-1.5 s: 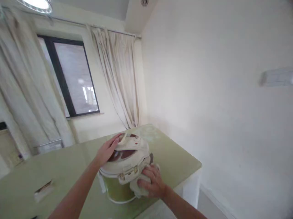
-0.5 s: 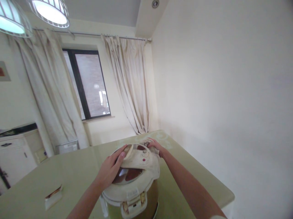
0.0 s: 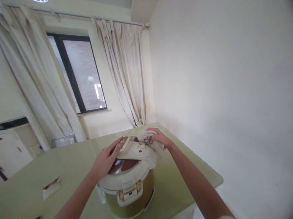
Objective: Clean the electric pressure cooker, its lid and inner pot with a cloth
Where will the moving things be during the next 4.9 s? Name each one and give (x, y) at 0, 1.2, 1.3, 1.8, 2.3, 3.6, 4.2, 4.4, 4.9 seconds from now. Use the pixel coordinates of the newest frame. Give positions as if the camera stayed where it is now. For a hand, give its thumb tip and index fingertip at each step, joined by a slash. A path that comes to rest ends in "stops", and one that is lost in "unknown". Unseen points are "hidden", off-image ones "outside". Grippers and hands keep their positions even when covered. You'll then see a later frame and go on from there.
white patterned cloth: (152, 142) (146, 139) (147, 139) (141, 136) (163, 177) (122, 135) (109, 149) (106, 159) (111, 150)
left hand: (121, 145)/(122, 138) (121, 144)/(124, 140) (121, 144)/(124, 139) (122, 144)/(127, 139) (122, 144)/(126, 140) (116, 142)/(116, 132) (109, 150)/(110, 148) (107, 165)/(108, 163) (111, 149)/(112, 139)
right hand: (148, 141)/(145, 136) (137, 136)/(138, 133) (140, 135)/(141, 133) (136, 132)/(135, 131) (152, 148)/(152, 150) (111, 137)/(109, 138) (113, 157)/(114, 138) (111, 157)/(114, 138) (116, 141)/(116, 138)

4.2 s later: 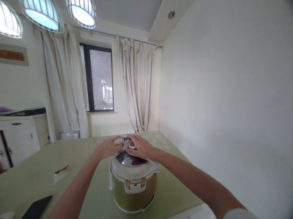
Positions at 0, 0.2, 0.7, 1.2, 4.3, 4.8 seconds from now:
white patterned cloth: (121, 145) (119, 152) (122, 146) (135, 175) hidden (107, 160)
left hand: (122, 146)/(121, 145) (120, 157)/(119, 156) (123, 144)/(123, 137) (129, 176)/(133, 164) unknown
right hand: (125, 151)/(126, 136) (124, 150)/(126, 136) (130, 138)/(129, 136) (129, 137)/(129, 138) (126, 144)/(129, 145) (126, 145)/(129, 145)

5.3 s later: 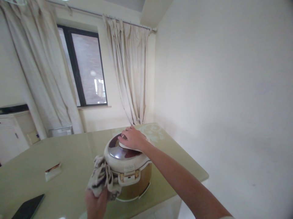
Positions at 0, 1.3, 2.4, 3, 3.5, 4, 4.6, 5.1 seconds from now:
white patterned cloth: (103, 178) hidden (153, 164) (152, 156) (156, 170) (155, 151) (149, 149) (142, 134)
right hand: (118, 138)/(122, 138) (119, 135)/(120, 133) (153, 154)/(151, 150) (149, 140)/(144, 142) (158, 166)/(157, 158) (156, 144)/(152, 141) (148, 146)/(145, 137) (137, 128)/(137, 129)

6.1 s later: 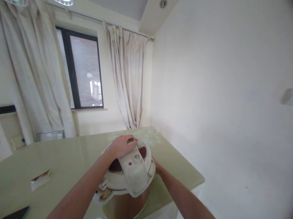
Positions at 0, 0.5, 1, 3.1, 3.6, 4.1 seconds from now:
white patterned cloth: hidden (152, 157) (145, 141) (151, 181) (152, 176) (132, 198)
gold and white electric pressure cooker: (127, 178) (127, 178) (127, 178) (116, 187) (114, 186) (102, 178)
left hand: (136, 141)/(135, 142) (136, 140)/(135, 141) (135, 140)/(134, 138) (126, 155)/(126, 149) (109, 204)/(109, 178) (70, 167)/(71, 163)

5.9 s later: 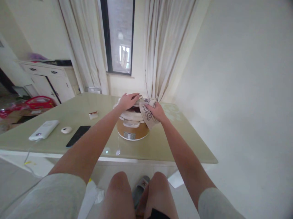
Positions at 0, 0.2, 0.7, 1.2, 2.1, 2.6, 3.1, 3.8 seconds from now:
white patterned cloth: hidden (151, 122) (165, 122) (165, 119) (160, 116) (167, 113) (158, 124) (145, 140)
left hand: (139, 97)/(139, 95) (142, 101)/(138, 96) (155, 103)/(151, 98) (156, 97)/(155, 100) stops

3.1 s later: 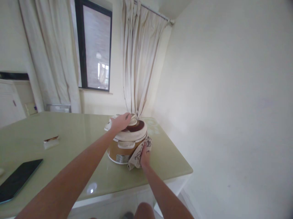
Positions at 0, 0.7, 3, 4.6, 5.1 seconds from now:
white patterned cloth: (136, 141) (123, 161) hidden (124, 139) (132, 135)

